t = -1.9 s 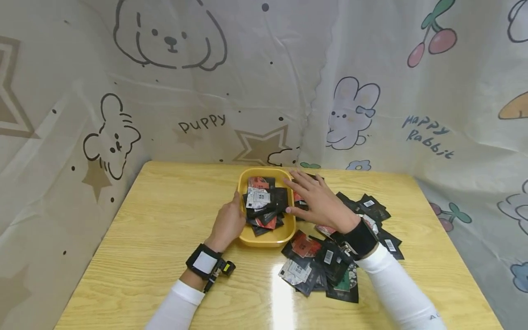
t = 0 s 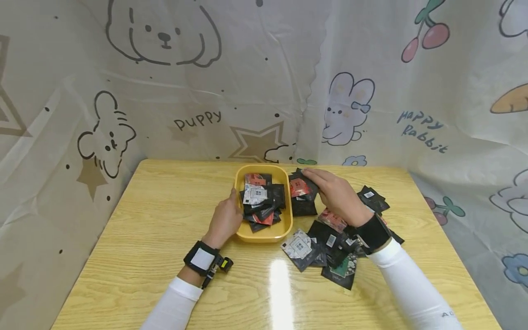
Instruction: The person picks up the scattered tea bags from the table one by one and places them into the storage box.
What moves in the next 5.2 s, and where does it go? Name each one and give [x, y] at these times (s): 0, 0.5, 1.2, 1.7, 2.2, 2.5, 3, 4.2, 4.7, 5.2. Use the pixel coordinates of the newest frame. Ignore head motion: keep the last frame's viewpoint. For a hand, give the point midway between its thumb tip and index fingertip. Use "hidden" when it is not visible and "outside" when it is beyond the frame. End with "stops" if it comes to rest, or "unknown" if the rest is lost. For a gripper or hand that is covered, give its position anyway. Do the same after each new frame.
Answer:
black tea bag with red label: [303, 174] [275, 163] [269, 186] [269, 186] [269, 186] [269, 186] [269, 186] hidden hidden hidden
black tea bag with white label: [300, 248] [300, 248] [300, 248] [300, 248] [296, 245] [307, 230] [286, 178] [262, 183] stops
black tea bag with barcode: hidden hidden hidden hidden [313, 256] [313, 256] [313, 256] [313, 256] [314, 256] [312, 243]
right hand: [302, 177] [272, 162] [291, 184] [297, 249] [294, 244] [303, 226] [285, 175] [303, 217] [303, 260] [304, 245]

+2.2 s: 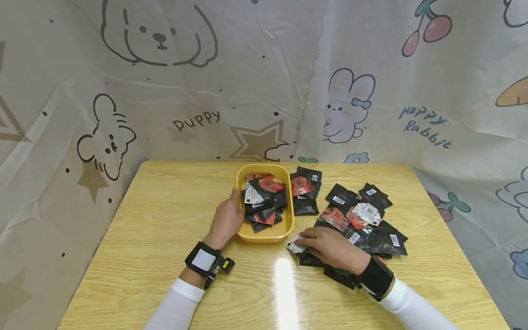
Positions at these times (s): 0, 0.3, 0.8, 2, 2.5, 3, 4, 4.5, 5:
black tea bag with white label: [297, 245] [308, 230] [284, 178] [261, 183] stops
black tea bag with barcode: [310, 259] [310, 259] [310, 259] [310, 259] [315, 256] [313, 243] [272, 154] [275, 189] [275, 189]
right hand: [295, 244] [304, 225] [284, 175] [303, 216] [305, 259] [305, 244] [268, 159] [281, 183] [319, 209]

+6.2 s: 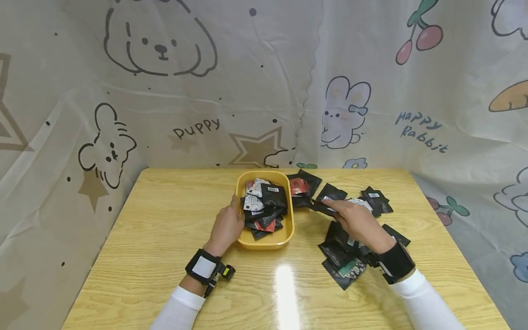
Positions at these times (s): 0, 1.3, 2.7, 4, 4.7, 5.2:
black tea bag with barcode: [323, 208] [252, 197] stops
pair of tea bags with white and red labels: [360, 206] [360, 206] [333, 192] [271, 195] stops
black tea bag with barcode: hidden [347, 236] [347, 236] [347, 236] [348, 235] [343, 224]
right hand: [321, 205] [308, 194] [321, 189] [303, 196] [332, 232] [335, 221]

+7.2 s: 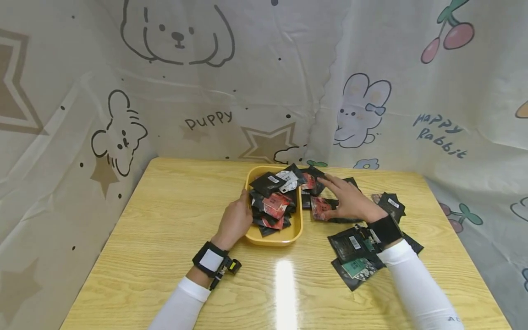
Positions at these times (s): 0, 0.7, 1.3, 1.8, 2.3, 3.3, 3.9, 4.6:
black tea bag with red label: [321, 209] [322, 204] [306, 175] [281, 193] [272, 229] stops
black tea bag with barcode: [342, 214] [342, 214] [342, 214] [342, 214] [343, 209] [344, 205] [338, 193] [283, 161]
right hand: [313, 196] [315, 203] [303, 173] [277, 194] [300, 197] [332, 207] [329, 186] [284, 171]

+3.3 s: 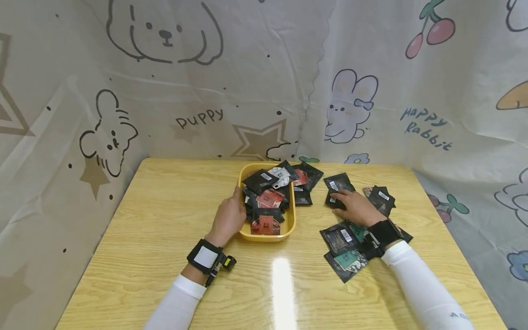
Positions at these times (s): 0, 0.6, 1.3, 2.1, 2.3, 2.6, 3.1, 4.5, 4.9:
black tea bag with barcode: [336, 200] [329, 188] [275, 157] [270, 201] [270, 201] [270, 201] [270, 201] hidden hidden
black tea bag with barcode: [339, 183] [339, 183] [339, 183] [339, 183] [339, 183] [330, 187] [329, 186] [271, 202] [272, 206]
right hand: [324, 202] [321, 182] [275, 167] [316, 167] [323, 177] [320, 189] [325, 185] [262, 196] [294, 178]

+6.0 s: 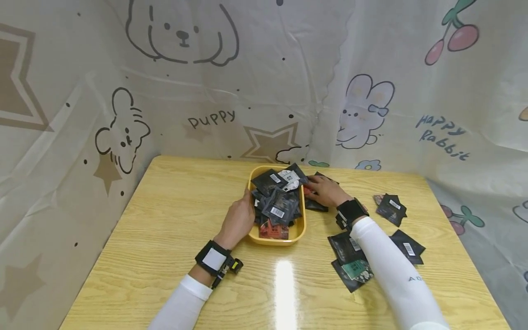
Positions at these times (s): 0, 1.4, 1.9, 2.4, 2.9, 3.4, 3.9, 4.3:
black tea bag with red label: [310, 188] [279, 188] stops
black tea bag with barcode: hidden hidden hidden [331, 199] [330, 186] [292, 185] [277, 226] [277, 226]
right hand: [297, 188] [273, 185] [307, 179] [320, 201] [321, 186] [287, 185] [279, 223] [307, 202]

